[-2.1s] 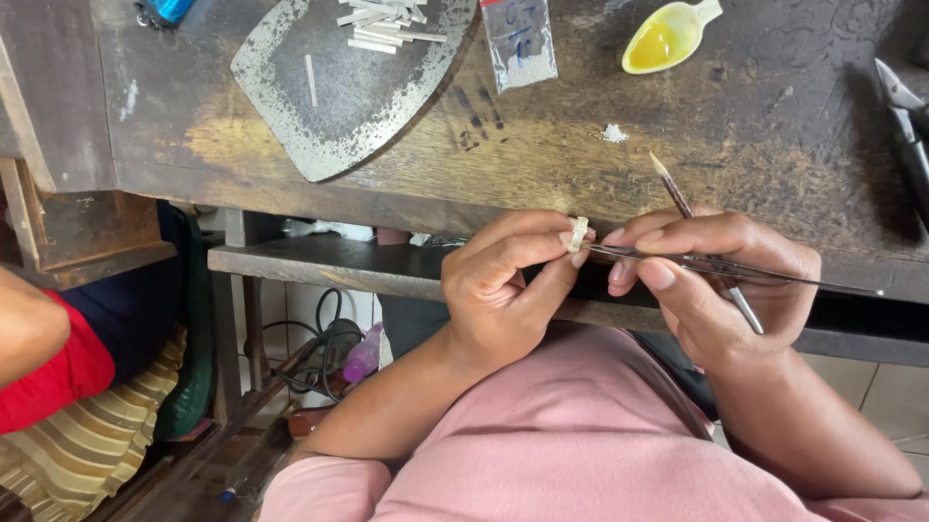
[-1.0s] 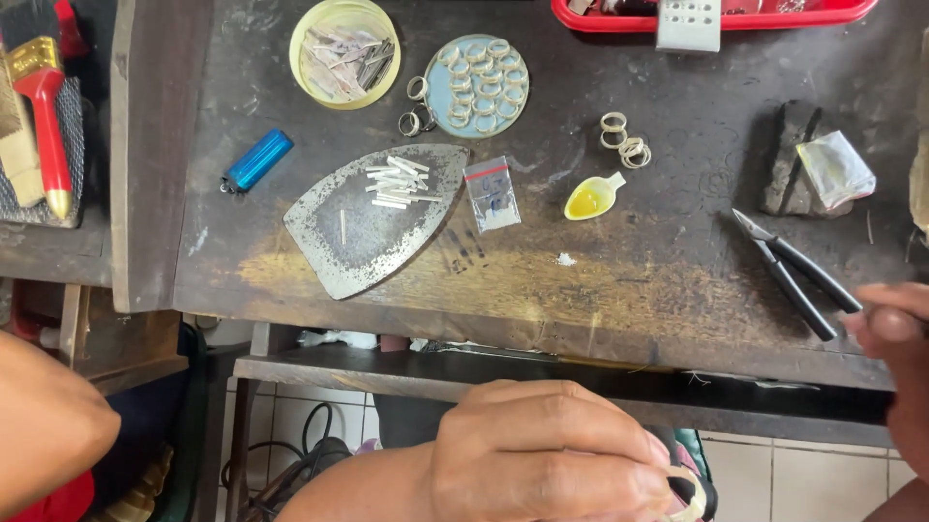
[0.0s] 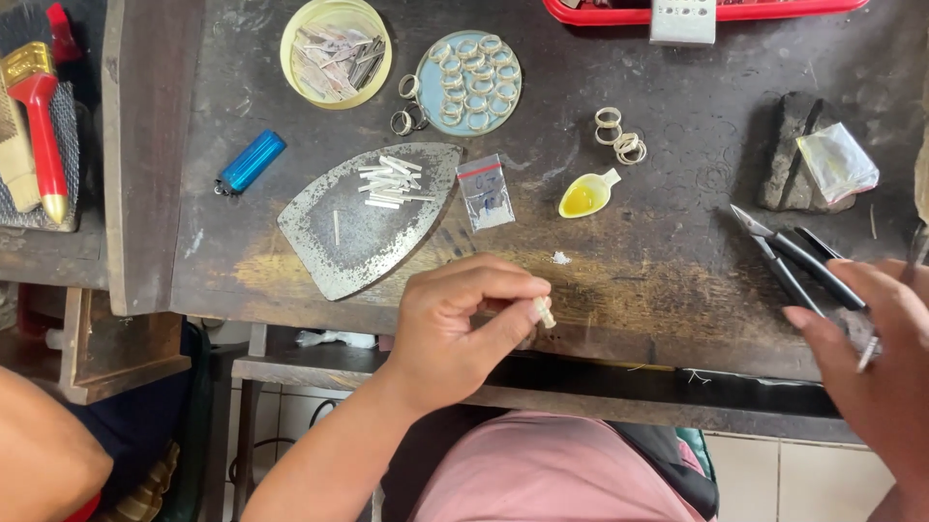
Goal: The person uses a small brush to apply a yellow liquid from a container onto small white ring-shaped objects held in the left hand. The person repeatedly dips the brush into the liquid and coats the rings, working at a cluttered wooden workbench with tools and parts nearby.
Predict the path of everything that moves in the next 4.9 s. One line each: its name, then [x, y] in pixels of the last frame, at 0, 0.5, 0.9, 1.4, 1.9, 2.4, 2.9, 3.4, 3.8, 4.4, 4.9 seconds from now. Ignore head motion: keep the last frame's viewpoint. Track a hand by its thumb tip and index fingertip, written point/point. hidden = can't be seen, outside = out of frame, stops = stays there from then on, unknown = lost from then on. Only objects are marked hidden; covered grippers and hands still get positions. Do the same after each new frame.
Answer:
small white-silver ring: [544, 310] [559, 257] [552, 264] [549, 264] [548, 262] [548, 260] [542, 271] [522, 265] [516, 246] [529, 264] [550, 293]
thin brown-handled brush: [893, 307] [855, 187] [674, 222] [699, 214] [695, 217] [697, 210] [652, 225] [550, 253] [520, 215] [520, 223] [544, 257]
black metal tweezers: [833, 258] [836, 225] stops
left hand: [541, 301]/[546, 295] [553, 250]/[563, 242] [549, 260]/[556, 254] [549, 258]/[556, 251] [548, 257]/[555, 250] [548, 256]/[554, 249] [543, 266]/[553, 252] [538, 265]/[544, 255] [528, 247]/[531, 233] [539, 262]/[544, 249] [558, 284]/[563, 275]
right hand: [806, 312]/[841, 264] [852, 271]/[838, 208] [649, 203]/[639, 184] [667, 191]/[657, 177] [664, 191]/[654, 184] [667, 188]/[659, 177] [638, 260]/[627, 235] [592, 300]/[582, 302] [612, 282]/[614, 310] [615, 278]/[604, 287] [608, 279]/[620, 286]

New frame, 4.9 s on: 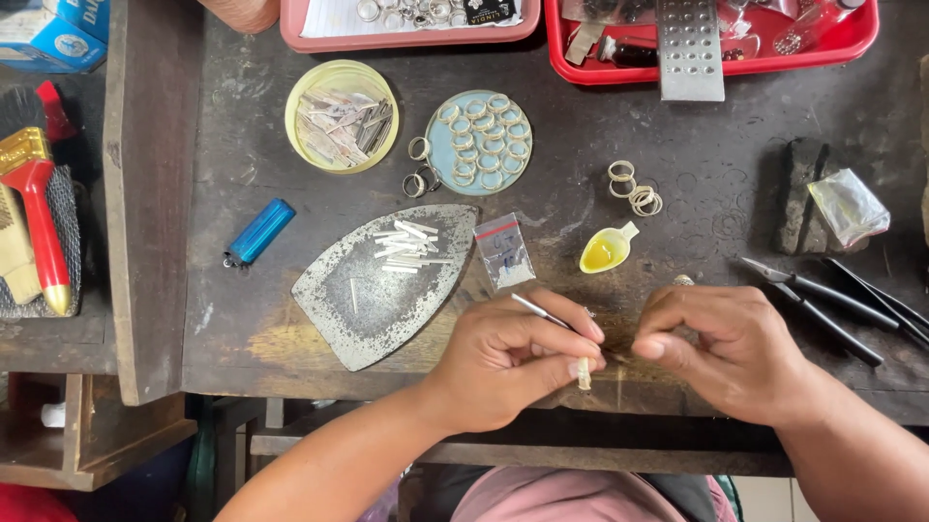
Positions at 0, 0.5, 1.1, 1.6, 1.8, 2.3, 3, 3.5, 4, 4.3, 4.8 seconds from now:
small white-silver ring: [582, 373] [557, 324] [571, 320] [573, 318] [573, 317] [569, 316] [576, 336] [577, 336] [578, 336] [578, 336] [576, 328]
thin brown-handled brush: [569, 328] [656, 283] [702, 235] [689, 230] [690, 231] [702, 231] [686, 327] [673, 326] [672, 328] [672, 325] [699, 245]
left hand: [588, 362]/[594, 355] [556, 317]/[563, 310] [565, 313]/[576, 305] [568, 309]/[578, 302] [569, 308]/[578, 302] [564, 309]/[574, 301] [574, 325]/[587, 323] [572, 324]/[586, 322] [574, 323]/[587, 321] [574, 322]/[588, 319] [569, 314]/[583, 313]
right hand: [635, 347]/[646, 350] [677, 340]/[667, 268] [682, 242]/[692, 233] [675, 229]/[684, 222] [672, 232]/[683, 222] [697, 227]/[705, 225] [691, 330]/[686, 325] [671, 331]/[667, 320] [670, 336]/[667, 321] [674, 333]/[674, 326] [697, 249]/[700, 236]

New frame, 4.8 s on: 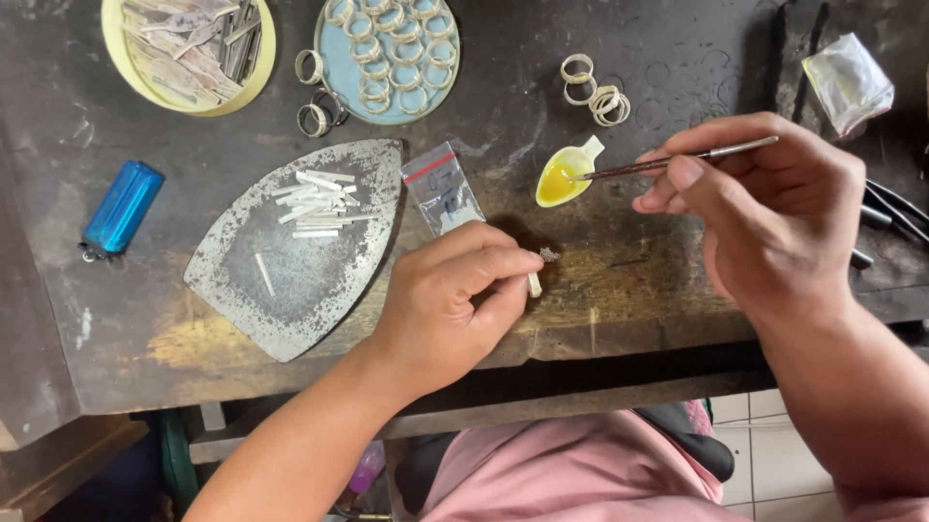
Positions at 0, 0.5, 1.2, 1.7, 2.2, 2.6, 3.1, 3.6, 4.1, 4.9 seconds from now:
thin brown-handled brush: [674, 160] [666, 155] [693, 170] [647, 259] [642, 261] [647, 259] [672, 161] [665, 156] [666, 250] [644, 262]
right hand: [672, 166]/[675, 148] [664, 155]/[665, 145] [694, 176]/[688, 166] [663, 265]/[651, 249] [649, 269]/[640, 250] [664, 263]/[656, 245] [671, 159]/[669, 149] [668, 155]/[668, 148] [682, 251]/[671, 238] [651, 267]/[648, 251]

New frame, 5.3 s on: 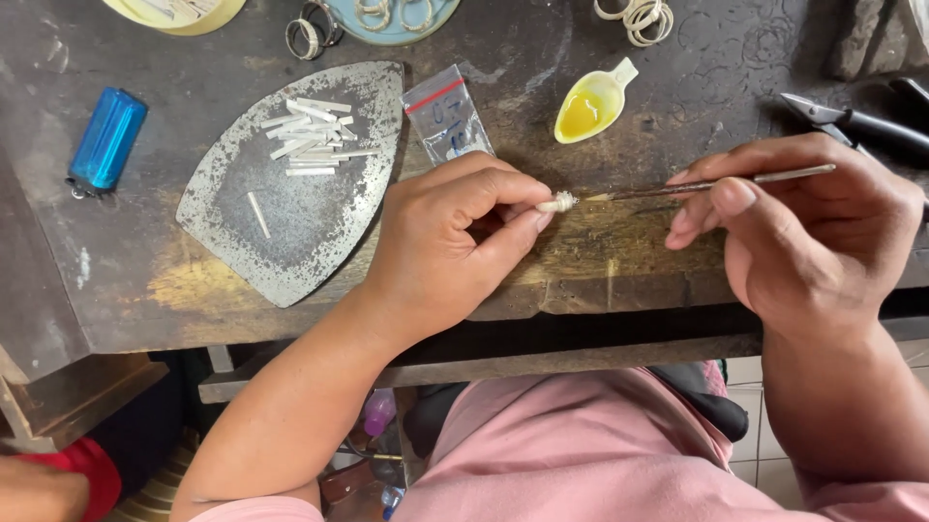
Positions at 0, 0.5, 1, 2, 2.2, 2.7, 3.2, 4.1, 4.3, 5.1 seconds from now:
small white-silver ring: [555, 204] [554, 191] [553, 191] [546, 233] [543, 235] [546, 236] [547, 239] [552, 212] [550, 218] [549, 220]
thin brown-handled brush: [708, 184] [674, 184] [680, 181] [678, 199] [667, 201] [666, 206] [670, 218] [691, 196] stops
left hand: [543, 206]/[547, 203] [549, 201]/[543, 201] [548, 202]/[542, 203] [538, 218]/[560, 210] [538, 221]/[559, 215] [541, 220]/[559, 213] [547, 222]/[563, 219] [544, 210]/[549, 203] stops
right hand: [718, 182]/[718, 173] [668, 186]/[673, 175] [674, 183]/[681, 175] [708, 199]/[689, 182] [686, 201]/[676, 187] [687, 217]/[685, 193] [693, 239]/[690, 219] [718, 199]/[717, 191] [699, 202]/[700, 194] [695, 198]/[705, 198]

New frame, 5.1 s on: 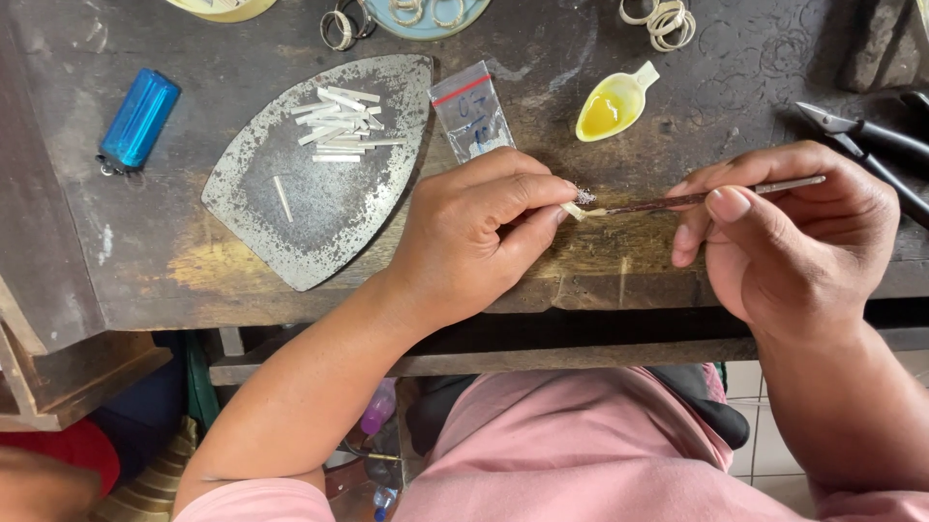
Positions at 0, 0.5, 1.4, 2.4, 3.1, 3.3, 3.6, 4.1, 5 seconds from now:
small white-silver ring: [572, 210] [574, 211] [576, 211] [577, 211] [584, 209] [578, 216] [573, 220] [574, 219] [571, 183]
thin brown-handled brush: [705, 196] [703, 196] [707, 193] [707, 196] [713, 196] [710, 201] [698, 204] [703, 204] [687, 185]
right hand: [714, 195]/[723, 195] [714, 193]/[721, 192] [716, 193]/[729, 194] [715, 194]/[728, 193] [721, 192]/[727, 190] [718, 201]/[724, 197] [703, 208]/[709, 201] [706, 200]/[720, 197] [681, 174]/[694, 179]

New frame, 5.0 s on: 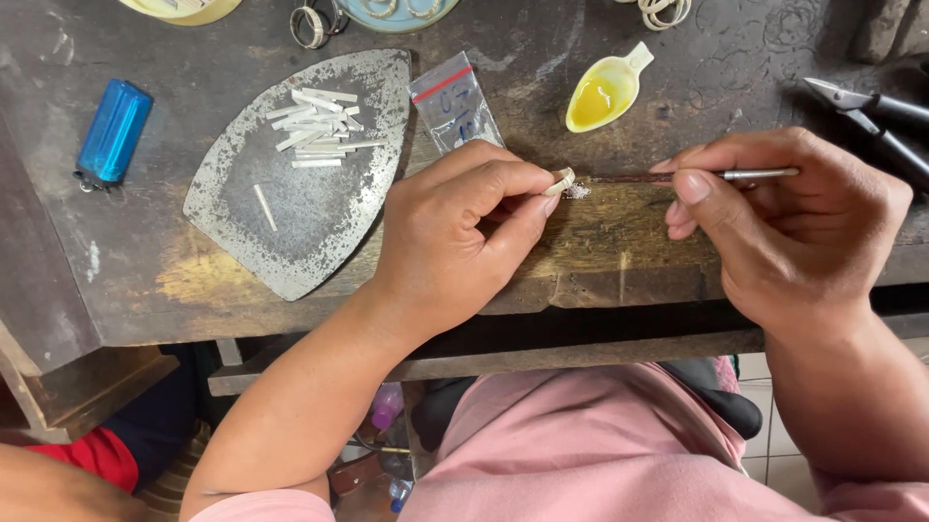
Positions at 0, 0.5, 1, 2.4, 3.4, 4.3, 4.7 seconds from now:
small white-silver ring: [560, 181] [558, 188] [558, 192] [564, 190] [577, 198] [572, 285] [561, 282]
thin brown-handled brush: [687, 177] [713, 178] [697, 178] [707, 175] [734, 160] [762, 209] [696, 150]
left hand: [551, 187]/[548, 189] [551, 195]/[550, 192] [549, 197]/[551, 193] [554, 194]/[558, 195] [574, 211]/[567, 216] [568, 290]/[565, 293] [560, 297]/[566, 287]
right hand: [679, 166]/[694, 170] [729, 175]/[733, 169] [706, 183]/[714, 162] [718, 174]/[721, 161] [767, 149]/[746, 159] [778, 231]/[789, 210] [765, 217]/[747, 165]

